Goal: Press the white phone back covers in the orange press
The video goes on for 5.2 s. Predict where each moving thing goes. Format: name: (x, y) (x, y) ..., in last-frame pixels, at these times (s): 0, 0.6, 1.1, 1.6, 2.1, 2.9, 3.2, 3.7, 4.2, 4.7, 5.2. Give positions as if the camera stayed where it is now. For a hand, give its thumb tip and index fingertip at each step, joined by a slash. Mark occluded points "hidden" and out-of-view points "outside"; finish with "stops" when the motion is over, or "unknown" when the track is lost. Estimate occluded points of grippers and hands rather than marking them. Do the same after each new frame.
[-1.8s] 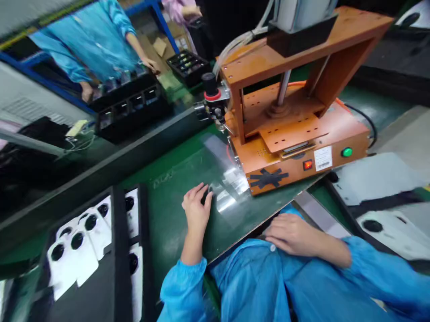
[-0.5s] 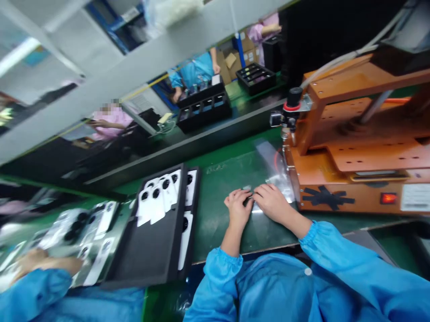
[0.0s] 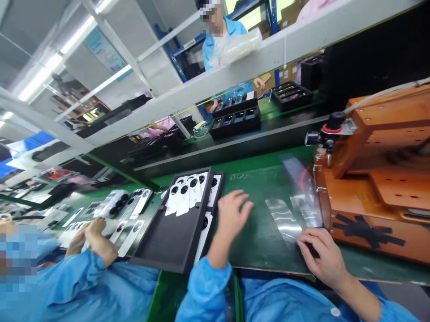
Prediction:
white phone back cover: (195, 191) (177, 195) (248, 224) (276, 240) (275, 238) (275, 237) (275, 238) (274, 236) (319, 243) outside outside
left hand: (245, 201)/(242, 194) (176, 194)/(171, 195) (235, 228)/(239, 221) (283, 274)/(279, 246) (287, 271)/(281, 246) (287, 268)/(279, 245) (287, 268)/(280, 246) (285, 267)/(279, 246) (296, 238)/(302, 226) (377, 236)/(389, 236) (379, 228)/(372, 235)
right hand: (301, 241)/(299, 240) (299, 242)/(297, 242) (288, 225)/(289, 230) (279, 211)/(278, 214) (270, 218)/(269, 221) (273, 216)/(273, 220) (274, 217)/(273, 219) (290, 251)/(277, 236) (354, 274)/(338, 257) outside outside

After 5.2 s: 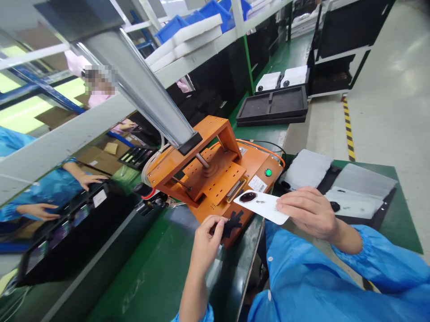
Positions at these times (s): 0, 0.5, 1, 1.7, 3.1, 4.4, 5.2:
white phone back cover: (262, 205) (272, 193) (264, 189) (226, 181) (231, 188) stops
white phone back cover: (234, 189) (234, 189) (224, 176) (260, 254) (286, 233) (308, 226) (308, 226)
clear plastic film strip: (192, 263) (192, 263) (192, 263) (192, 263) (192, 263) (194, 266) (197, 272)
left hand: (223, 220)/(228, 223) (218, 211)/(222, 201) (216, 177)/(216, 177) (253, 272)/(260, 284) (281, 257)/(279, 242) (186, 272)/(181, 264) (193, 272)/(182, 262)
right hand: (288, 211)/(276, 210) (296, 201)/(285, 201) (288, 196)/(278, 195) (231, 184)/(226, 185) (294, 227)/(291, 224) (197, 288)/(193, 290) (186, 270)/(188, 269)

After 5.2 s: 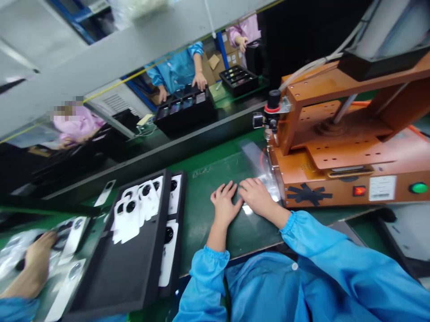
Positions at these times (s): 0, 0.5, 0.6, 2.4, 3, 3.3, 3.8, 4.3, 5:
white phone back cover: (149, 199) (149, 199) (149, 199) (140, 187) (246, 227) (246, 226) (244, 224) stops
left hand: (242, 198)/(239, 186) (243, 201)/(237, 187) (242, 200)/(237, 187) (136, 188)/(129, 186) (246, 242)/(235, 225) (256, 254)/(249, 234) (258, 250)/(249, 232) stops
right hand: (243, 193)/(243, 193) (240, 190)/(237, 187) (237, 190)/(235, 188) (256, 210)/(255, 212) (244, 193)/(245, 197) (239, 202)/(239, 206) (234, 207)/(235, 211) (236, 204)/(237, 208) (241, 206)/(237, 203)

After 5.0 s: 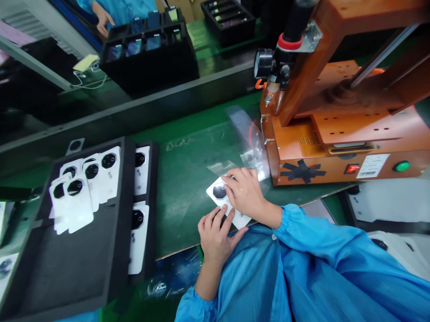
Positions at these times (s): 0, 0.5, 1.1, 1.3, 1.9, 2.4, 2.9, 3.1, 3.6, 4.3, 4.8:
white phone back cover: (349, 145) (349, 145) (349, 145) (349, 145) (367, 134) (398, 167) (347, 239) (343, 231) (348, 225) outside (422, 260)
white phone back cover: (228, 203) (237, 200) (395, 216) (401, 214) outside (408, 149) (341, 134) (339, 134) (353, 145) stops
left hand: (244, 226)/(234, 211) (236, 228)/(237, 210) (323, 171)/(327, 171) (307, 168)/(309, 167) (323, 152)/(347, 135) (346, 188)/(388, 183) (312, 224)/(321, 229) (311, 220)/(319, 225) (311, 210)/(308, 216) (339, 247)/(356, 250) (325, 259)/(339, 258)
right hand: (228, 185)/(224, 181) (254, 219)/(246, 212) outside (427, 243)/(423, 232) outside (423, 173)/(409, 160) (345, 141)/(335, 138) (342, 144)/(336, 143) (386, 169)/(381, 155) (372, 216)/(343, 222) (398, 255)/(393, 259)

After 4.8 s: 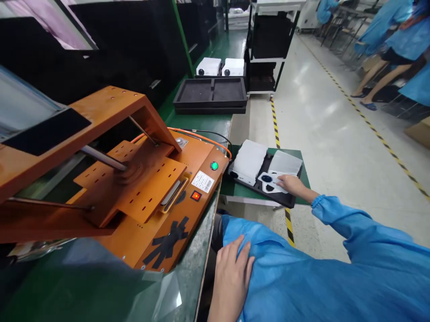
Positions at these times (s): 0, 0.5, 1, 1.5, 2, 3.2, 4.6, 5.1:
clear plastic film strip: (160, 295) (160, 295) (160, 295) (149, 293) outside hidden hidden hidden
left hand: (249, 257)/(251, 243) (228, 288)/(229, 272) outside outside outside unknown

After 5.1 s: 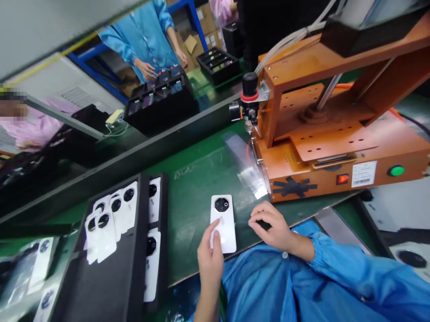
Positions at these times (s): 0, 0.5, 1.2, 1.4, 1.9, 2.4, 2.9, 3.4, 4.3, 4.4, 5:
white phone back cover: (223, 224) (235, 228) (236, 226) (236, 225) (235, 223) (231, 222) (228, 222) (230, 234) (233, 235) stops
left hand: (217, 232)/(218, 222) (246, 259)/(239, 236) (250, 250)/(240, 234) (250, 250)/(240, 234) (251, 249)/(240, 233) (245, 252)/(234, 231) (238, 231)/(227, 221) (239, 253)/(243, 238) (240, 262)/(252, 246) (234, 260)/(246, 246) (239, 237)/(234, 225)
right hand: (252, 223)/(251, 225) (233, 195)/(235, 199) (230, 205)/(232, 209) (230, 206)/(233, 209) (264, 228)/(261, 229) (263, 225)/(264, 227) (260, 228)/(264, 232) (262, 229)/(261, 231) (261, 224)/(261, 227) (259, 227)/(259, 230) (259, 227)/(259, 231)

